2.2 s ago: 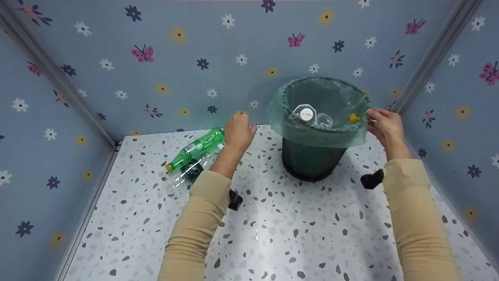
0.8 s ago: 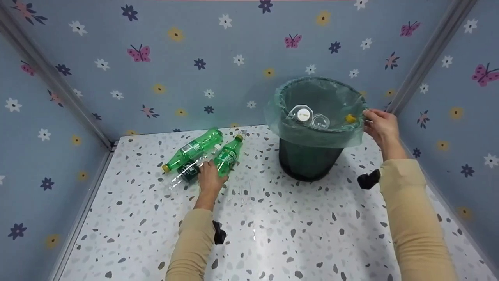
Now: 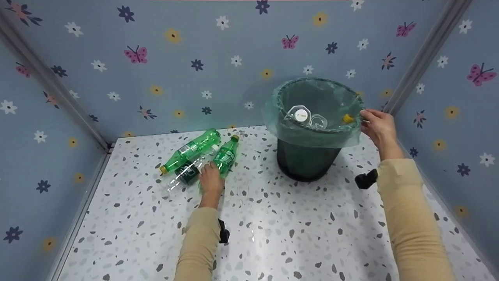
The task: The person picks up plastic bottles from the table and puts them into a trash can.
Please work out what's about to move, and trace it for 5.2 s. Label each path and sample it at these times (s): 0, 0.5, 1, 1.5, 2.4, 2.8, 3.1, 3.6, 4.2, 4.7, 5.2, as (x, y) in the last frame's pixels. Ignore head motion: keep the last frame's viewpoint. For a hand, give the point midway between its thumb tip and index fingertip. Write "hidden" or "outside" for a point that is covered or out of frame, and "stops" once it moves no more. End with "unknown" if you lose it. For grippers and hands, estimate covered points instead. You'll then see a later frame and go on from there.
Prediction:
green plastic bottle with yellow cap: (224, 158) (226, 155) (229, 144) (233, 132) (260, 115) (288, 105) (308, 100) (325, 99) (330, 96) (305, 117) (312, 118)
left hand: (212, 166) (214, 166) (217, 156) (219, 145) (241, 132) (266, 124) (284, 118) (306, 111) (319, 111) (325, 110) (331, 106)

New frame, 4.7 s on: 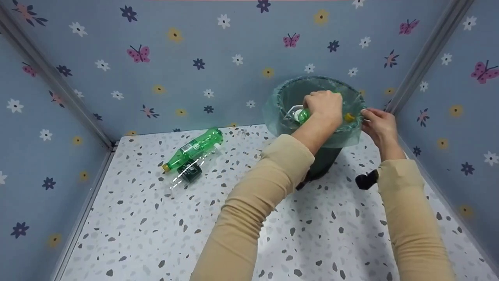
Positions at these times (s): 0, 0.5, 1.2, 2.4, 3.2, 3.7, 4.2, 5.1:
green plastic bottle with yellow cap: (306, 115) (312, 116) (323, 117) stops
left hand: (326, 108) (332, 104) (318, 99) (234, 132) (192, 160) (181, 169) stops

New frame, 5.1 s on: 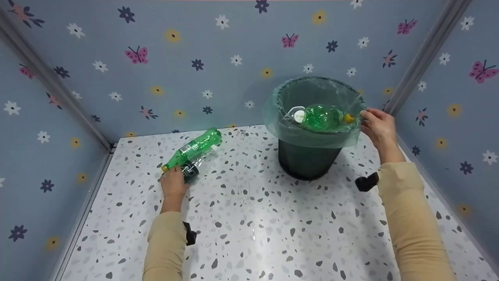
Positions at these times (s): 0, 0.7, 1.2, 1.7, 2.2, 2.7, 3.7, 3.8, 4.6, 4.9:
clear plastic bottle with dark label: (190, 169) (190, 145) (205, 119) (238, 94) (268, 87) (289, 86) (300, 95) (295, 93) stops
left hand: (178, 171) (177, 147) (191, 121) (222, 95) (253, 85) (272, 78) (284, 68) (279, 72) (224, 112) (211, 127)

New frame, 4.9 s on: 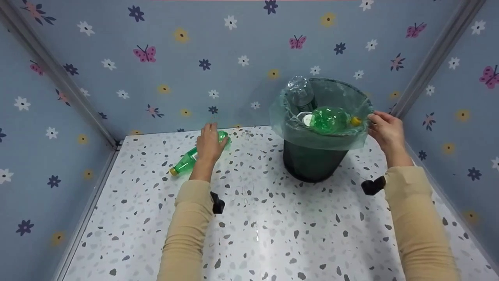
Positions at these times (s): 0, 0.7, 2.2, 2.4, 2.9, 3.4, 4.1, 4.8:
green plastic bottle with yellow cap: (193, 157) (202, 152) (213, 160) (214, 159) (220, 139) (242, 117) (284, 81) (312, 83)
left hand: (217, 127) (196, 150) (202, 163) (202, 161) (207, 142) (222, 122) (264, 85) (297, 84)

